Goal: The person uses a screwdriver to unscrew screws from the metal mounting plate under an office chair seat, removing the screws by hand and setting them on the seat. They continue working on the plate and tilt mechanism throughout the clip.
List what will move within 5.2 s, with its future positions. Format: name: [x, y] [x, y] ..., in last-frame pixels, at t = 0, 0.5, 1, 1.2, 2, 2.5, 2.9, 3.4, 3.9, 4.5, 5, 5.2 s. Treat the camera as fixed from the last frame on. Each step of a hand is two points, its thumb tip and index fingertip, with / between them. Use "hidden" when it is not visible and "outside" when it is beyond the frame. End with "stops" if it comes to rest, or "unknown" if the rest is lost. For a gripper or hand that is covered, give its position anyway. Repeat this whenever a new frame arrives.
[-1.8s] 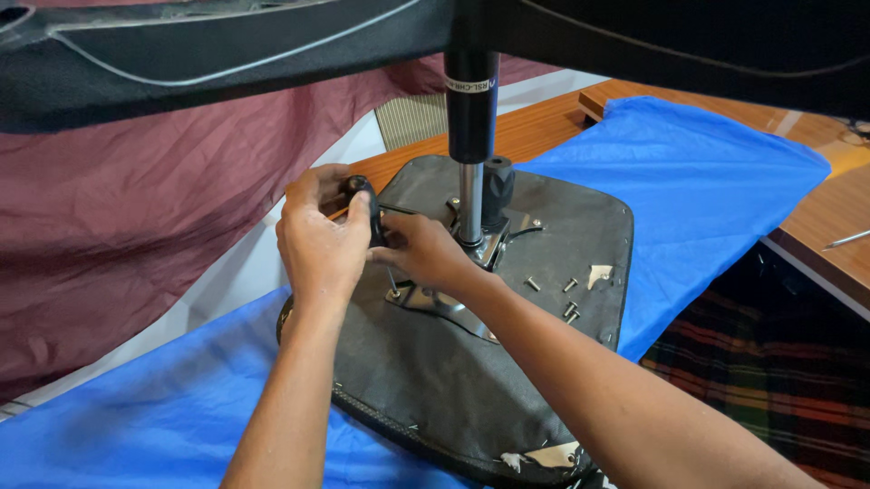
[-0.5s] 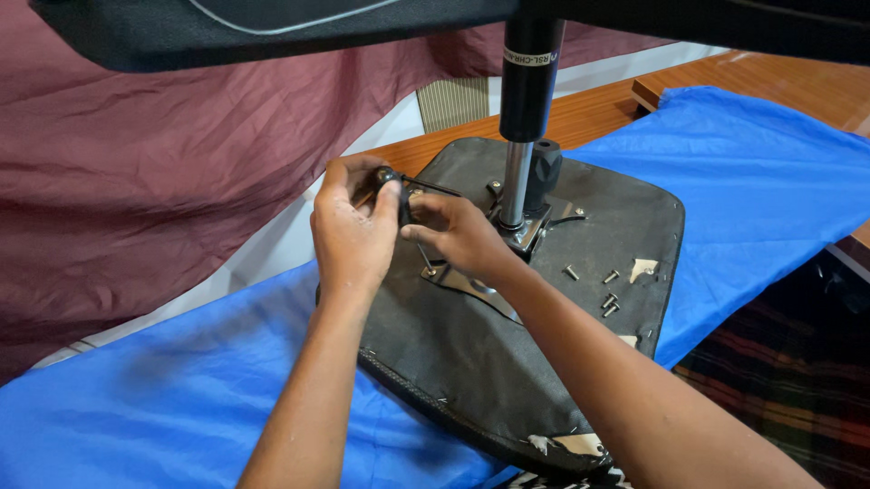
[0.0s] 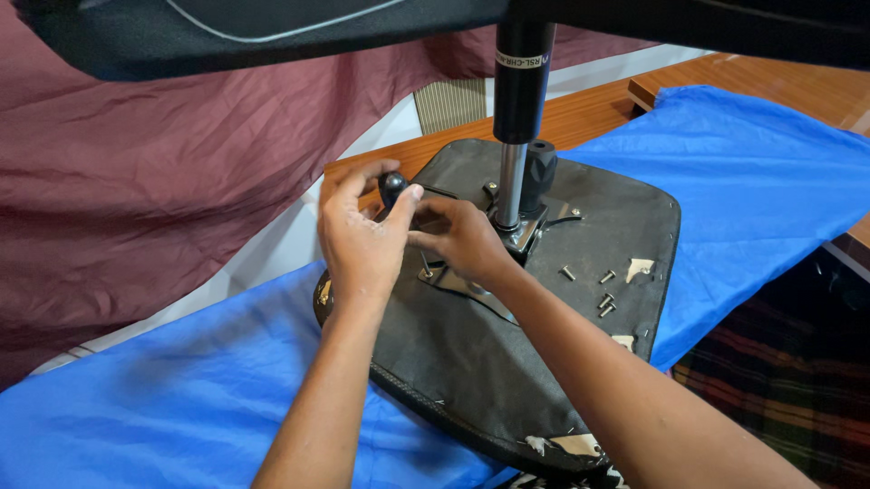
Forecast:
black-handled screwdriver: [406, 223] [412, 224] [419, 219] [418, 216] [414, 212] [414, 217] [418, 216] [426, 217] [429, 208] [424, 216] [421, 217] [430, 218]
left hand: [408, 193]/[393, 167] [413, 192]/[391, 172] [421, 192]/[400, 166] [417, 183]/[393, 157] [414, 176]/[398, 156] [417, 181]/[393, 162] [417, 185]/[397, 161] [429, 181]/[416, 150] [390, 198]/[387, 177] [431, 259]/[430, 247] [434, 266]/[430, 256] [432, 267]/[432, 257]
right hand: [407, 239]/[410, 220] [410, 245]/[415, 223] [412, 236]/[413, 215] [412, 234]/[411, 214] [409, 231]/[414, 206] [409, 241]/[415, 216] [415, 242]/[418, 225] [413, 241]/[410, 221] [412, 230]/[430, 218] [412, 173]/[396, 150] [397, 179]/[412, 152] [403, 177]/[430, 160]

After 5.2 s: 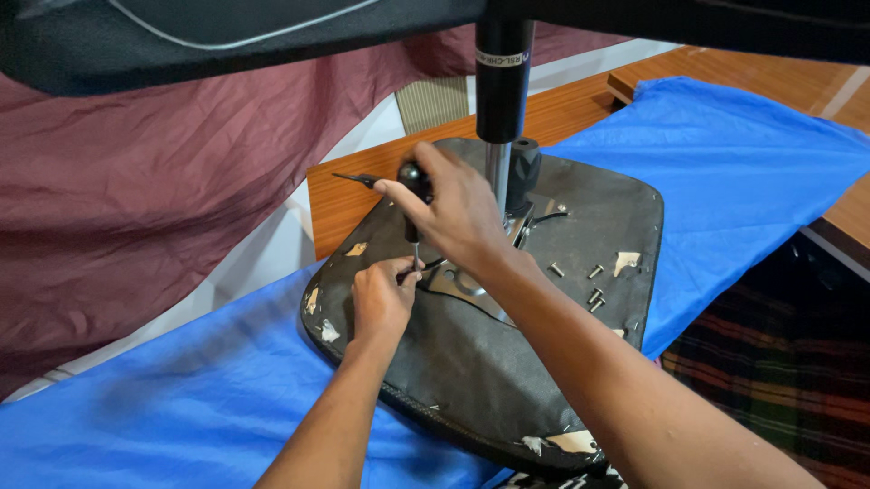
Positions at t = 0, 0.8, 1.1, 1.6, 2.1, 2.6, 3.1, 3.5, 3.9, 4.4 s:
right hand: [382, 186]/[408, 168] [403, 182]/[390, 156] [392, 189]/[391, 175] [388, 195]/[401, 172] [389, 199]/[410, 172] [405, 195]/[410, 179] [395, 199]/[407, 184] [386, 192]/[399, 170] [407, 196]/[388, 161] [406, 196]/[402, 166]

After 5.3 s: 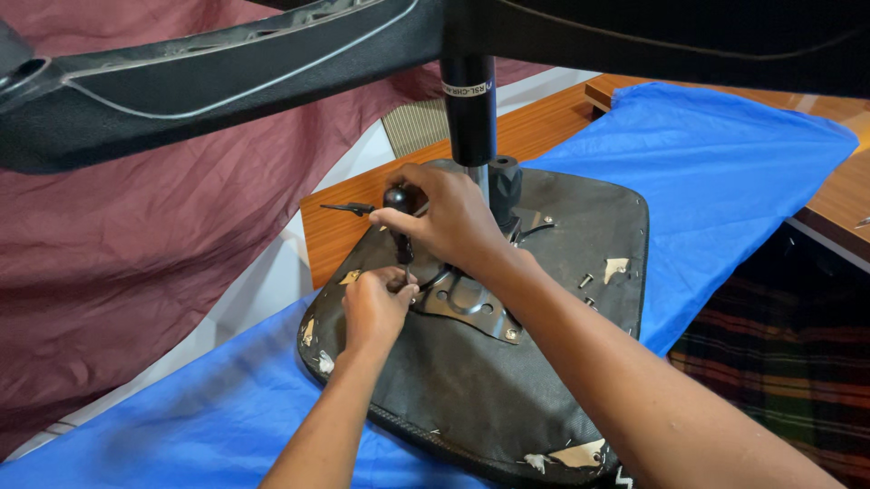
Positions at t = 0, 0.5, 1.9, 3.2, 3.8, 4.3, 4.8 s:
right hand: [379, 219]/[397, 189] [387, 211]/[402, 179] [360, 219]/[385, 186] [370, 207]/[369, 192] [394, 221]/[383, 196] [377, 221]/[358, 204] [367, 226]/[348, 205]

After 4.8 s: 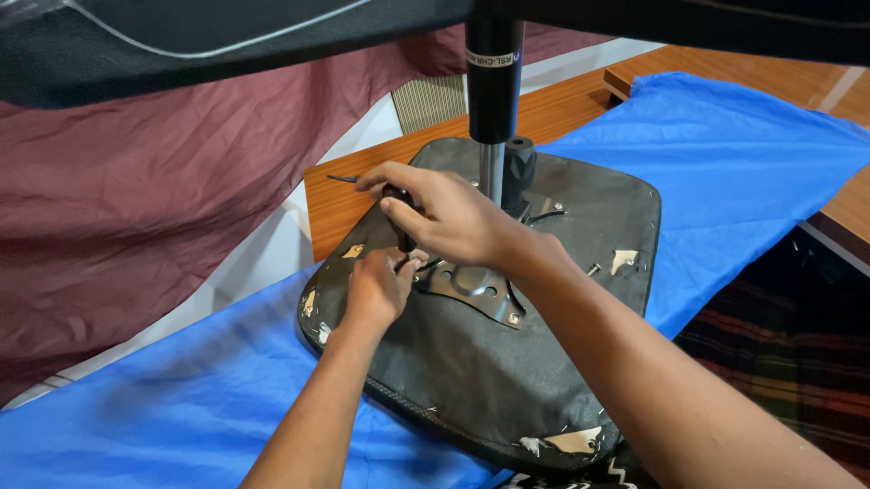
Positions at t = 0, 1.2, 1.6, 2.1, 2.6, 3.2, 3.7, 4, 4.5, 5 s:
black-handled screwdriver: [405, 235] [419, 228] [418, 230] [420, 227] [418, 232] [424, 231] [418, 234] [416, 236] [410, 237] [414, 221]
right hand: [375, 201]/[356, 178] [394, 196]/[418, 172] [402, 201]/[392, 177] [403, 205]/[400, 184] [407, 207]/[399, 181] [412, 203]/[438, 188] [398, 206]/[416, 188] [407, 211]/[387, 182] [398, 219]/[381, 186] [412, 197]/[408, 166]

